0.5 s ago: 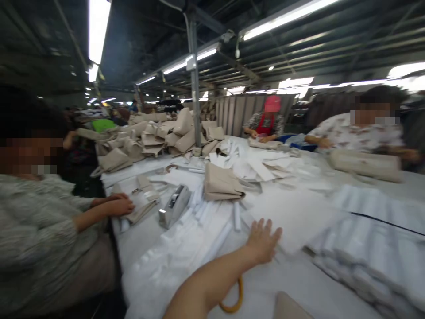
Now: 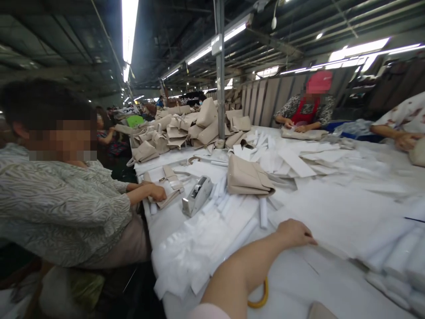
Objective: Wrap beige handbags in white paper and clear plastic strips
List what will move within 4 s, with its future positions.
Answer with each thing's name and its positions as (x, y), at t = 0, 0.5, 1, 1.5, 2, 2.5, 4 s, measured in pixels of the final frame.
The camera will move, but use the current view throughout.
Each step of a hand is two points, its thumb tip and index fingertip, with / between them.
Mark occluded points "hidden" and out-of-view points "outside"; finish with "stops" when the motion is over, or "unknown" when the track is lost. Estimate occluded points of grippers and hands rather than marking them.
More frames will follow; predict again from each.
beige handbag with gold clasp: (322, 313) outside outside outside outside stops
white wrapping paper sheet: (335, 217) outside hidden hidden hidden hidden hidden
left hand: (320, 227)/(307, 229) outside outside outside outside unknown

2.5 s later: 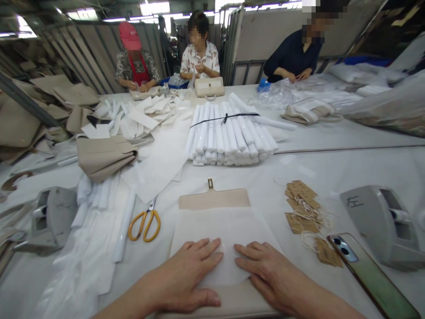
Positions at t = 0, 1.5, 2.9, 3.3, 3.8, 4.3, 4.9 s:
white wrapping paper sheet: (222, 245) (222, 248) (218, 247) (219, 248) (219, 248) (220, 256) (220, 261)
left hand: (217, 307)/(226, 253) (225, 300)/(225, 256) (215, 284)/(225, 265) (220, 256)/(213, 239) (216, 251)/(209, 229) (215, 248)/(208, 236) (202, 244)/(196, 232)
right hand: (252, 273)/(235, 268) (234, 263)/(227, 261) (227, 257)/(224, 254) (226, 244)/(220, 228) (225, 244)/(223, 230) (226, 247)/(226, 237) (226, 240)/(234, 233)

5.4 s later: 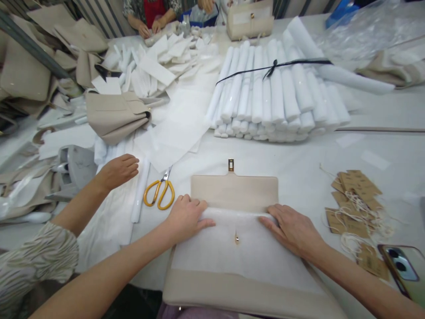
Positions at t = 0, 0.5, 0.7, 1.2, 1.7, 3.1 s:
white wrapping paper sheet: (238, 245) (242, 245) (244, 241) (239, 238) (238, 245) (247, 239)
left hand: (216, 221)/(202, 212) (238, 246)/(240, 230) (242, 247)/(239, 234) (241, 250)/(241, 231) (230, 221)/(221, 212) (237, 248)/(236, 222)
right hand: (260, 217)/(268, 219) (261, 216)/(265, 206) (260, 217)/(263, 208) (242, 254)/(241, 235) (243, 219)/(246, 212) (239, 174)/(240, 165)

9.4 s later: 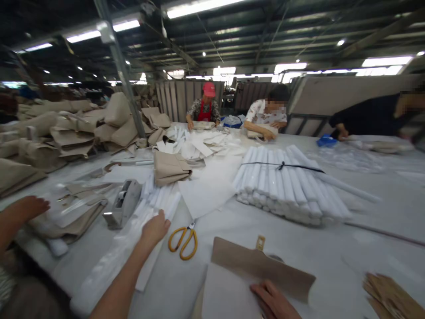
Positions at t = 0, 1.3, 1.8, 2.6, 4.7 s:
beige handbag with gold clasp: (249, 292) outside outside outside (258, 291)
white wrapping paper sheet: (232, 297) outside outside outside (260, 308)
white foam roll: (166, 217) (259, 281) (263, 287) (256, 284) hidden
left hand: (165, 220)/(161, 217) (255, 281)/(254, 290) (263, 302)/(259, 293) (248, 297)/(236, 277) unknown
right hand: (262, 298)/(251, 294) (267, 311)/(263, 303) (276, 305)/(271, 291) (268, 307)/(268, 291) (268, 294)/(272, 294)

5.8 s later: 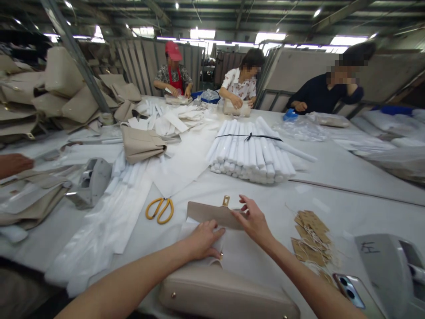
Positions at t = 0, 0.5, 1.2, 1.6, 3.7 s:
beige handbag with gold clasp: (224, 268) (221, 272) (222, 272) (224, 278) (232, 276)
white wrapping paper sheet: (232, 253) (232, 265) (219, 269) (236, 269) (236, 269)
left hand: (222, 260)/(226, 232) (223, 260)/(227, 233) (210, 258)/(208, 265) (225, 263)/(225, 263) (225, 282)/(225, 275)
right hand: (233, 212)/(236, 198) (227, 234)/(222, 233) (230, 258)/(218, 251) (239, 253)/(230, 250) unknown

